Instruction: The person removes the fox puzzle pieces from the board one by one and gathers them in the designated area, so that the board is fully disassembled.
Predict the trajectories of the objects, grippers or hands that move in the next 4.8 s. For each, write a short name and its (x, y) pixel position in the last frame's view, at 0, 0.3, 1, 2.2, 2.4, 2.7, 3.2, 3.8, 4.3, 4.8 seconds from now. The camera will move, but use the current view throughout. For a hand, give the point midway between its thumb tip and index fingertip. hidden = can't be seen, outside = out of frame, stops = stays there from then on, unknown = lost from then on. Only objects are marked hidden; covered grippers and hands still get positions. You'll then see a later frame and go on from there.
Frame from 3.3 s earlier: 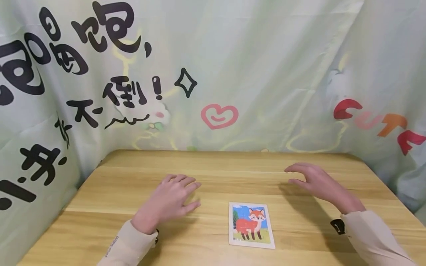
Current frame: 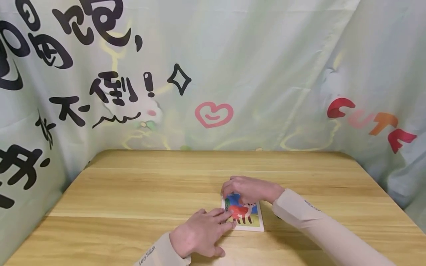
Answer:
sky and treetop puzzle piece: (231, 200) (231, 200) (232, 198) (237, 201) (238, 203) (243, 200) (254, 193) (269, 188) (273, 185) hidden
right hand: (236, 203) (237, 202) (237, 202) (244, 204) (245, 208) (249, 203) (259, 195) (273, 191) (277, 186) (257, 190)

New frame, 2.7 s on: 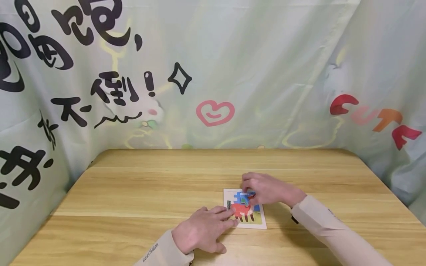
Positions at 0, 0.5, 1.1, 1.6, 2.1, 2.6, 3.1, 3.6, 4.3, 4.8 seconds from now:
sky and treetop puzzle piece: (245, 199) (256, 191) (271, 186) (275, 184) hidden hidden hidden hidden hidden (275, 185)
sky and fox ear puzzle piece: (238, 197) (238, 197) (238, 197) (238, 197) (238, 197) (241, 197) (241, 197) (242, 194) (248, 186) (263, 180)
right hand: (251, 202) (261, 194) (275, 189) (279, 184) (259, 188) (242, 198) (243, 199) (244, 198) (250, 185) (265, 179)

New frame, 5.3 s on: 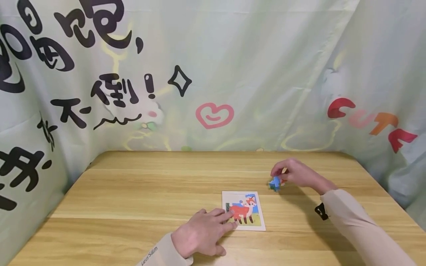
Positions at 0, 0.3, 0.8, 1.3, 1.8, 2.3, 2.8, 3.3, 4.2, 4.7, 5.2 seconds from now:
sky and fox ear puzzle piece: (277, 181) (284, 182) (288, 184) stops
fox face puzzle piece: (251, 199) (251, 199) (251, 199) (251, 199) (251, 199) (251, 199) (252, 197) (254, 194) (278, 187) (296, 185) (303, 187)
right hand: (278, 179) (285, 180) (290, 182) (283, 180) (259, 195) (252, 202) (253, 199) (257, 192) (279, 182) (296, 181) (304, 183)

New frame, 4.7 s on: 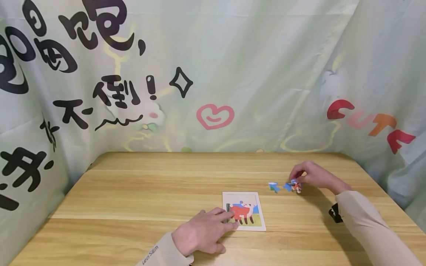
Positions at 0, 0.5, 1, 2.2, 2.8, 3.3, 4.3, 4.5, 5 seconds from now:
fox face puzzle piece: (296, 185) (303, 187) stops
tree and fox tail puzzle piece: (233, 209) (233, 209) (233, 209) (233, 209) (232, 206) (231, 205) (248, 196) (255, 195) (268, 198)
right hand: (296, 182) (304, 184) (305, 183) (238, 200) (234, 206) (235, 205) (252, 194) (260, 193) (274, 196)

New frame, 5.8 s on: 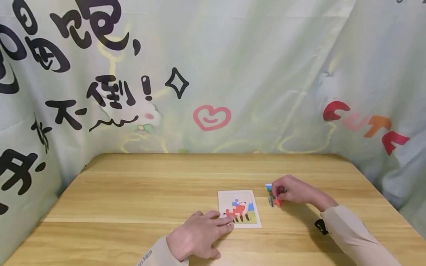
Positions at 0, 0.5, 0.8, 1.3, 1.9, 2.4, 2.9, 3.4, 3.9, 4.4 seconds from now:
red fox body puzzle piece: (238, 207) (238, 207) (238, 207) (238, 207) (237, 206) (238, 206) (238, 206) (238, 205) (245, 200) hidden
right hand: (280, 200) (280, 203) (280, 198) (261, 196) (239, 206) (240, 208) (239, 208) (240, 208) (248, 204) (257, 202)

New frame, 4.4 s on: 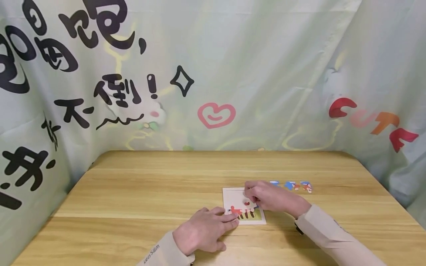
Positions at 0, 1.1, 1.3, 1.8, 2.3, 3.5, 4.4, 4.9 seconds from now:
red fox body puzzle piece: hidden (273, 187) (284, 187) (291, 194) (300, 202) (302, 207) hidden hidden
right hand: (262, 201) (277, 190) (286, 187) (298, 192) (302, 198) (267, 198) (254, 206) (258, 206)

